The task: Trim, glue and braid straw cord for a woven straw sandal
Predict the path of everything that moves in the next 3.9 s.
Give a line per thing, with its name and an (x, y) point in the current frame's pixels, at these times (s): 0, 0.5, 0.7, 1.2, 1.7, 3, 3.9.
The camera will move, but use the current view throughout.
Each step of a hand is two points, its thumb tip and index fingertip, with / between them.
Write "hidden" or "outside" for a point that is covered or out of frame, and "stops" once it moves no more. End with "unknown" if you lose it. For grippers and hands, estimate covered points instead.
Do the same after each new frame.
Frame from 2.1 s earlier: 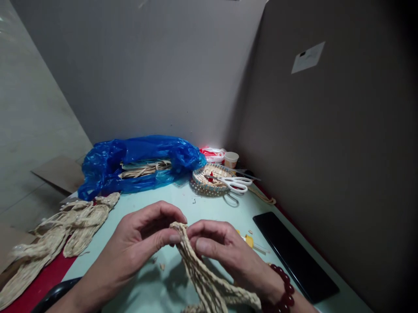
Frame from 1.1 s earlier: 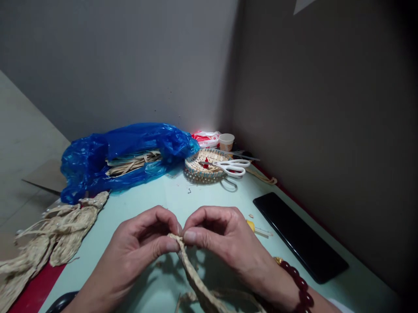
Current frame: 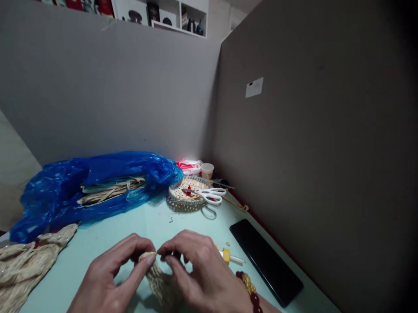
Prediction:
woven straw sandal sole with braided cord: (161, 283) (152, 301) (150, 297) (146, 286) (138, 265) (149, 274) (157, 277)
white-handled scissors: (204, 193) (201, 192) (200, 194) (205, 198) (170, 247) (172, 259) (203, 199)
right hand: (171, 254)/(163, 249) (205, 196)/(205, 190) (203, 195)/(204, 190) (206, 212)/(204, 202) (179, 285)/(178, 250) (186, 269)/(171, 257) (211, 209)/(211, 202)

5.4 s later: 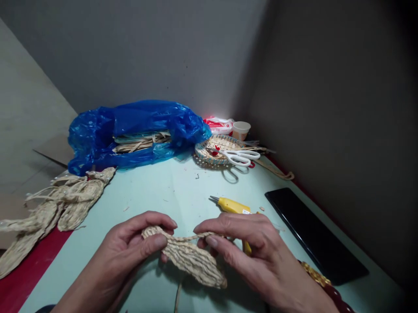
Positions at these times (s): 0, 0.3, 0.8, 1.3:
woven straw sandal sole with braided cord: (186, 258) (188, 261) (189, 265) (136, 183)
left hand: (171, 236)/(173, 230) (174, 239)/(175, 237) (175, 239)/(175, 247) (127, 189)/(128, 177)
right hand: (208, 238)/(192, 240) (208, 247)/(192, 249) (208, 232)/(199, 229) (248, 188)/(237, 182)

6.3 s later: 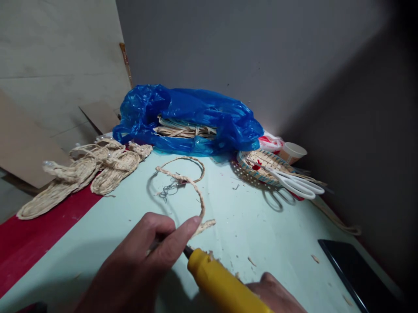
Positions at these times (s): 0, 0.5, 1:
woven straw sandal sole with braided cord: (183, 239) (175, 233) (198, 248)
left hand: (163, 245)/(193, 219) (174, 230)/(193, 207) (198, 245)/(194, 244)

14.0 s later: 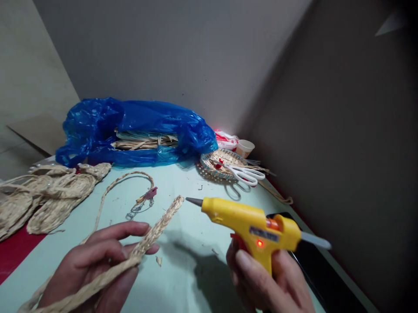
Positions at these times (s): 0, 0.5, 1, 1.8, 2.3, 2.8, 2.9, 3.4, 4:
woven straw sandal sole with braided cord: hidden (141, 230) (141, 243) (175, 287) (175, 297) (173, 302) (173, 300) (162, 285) (161, 292)

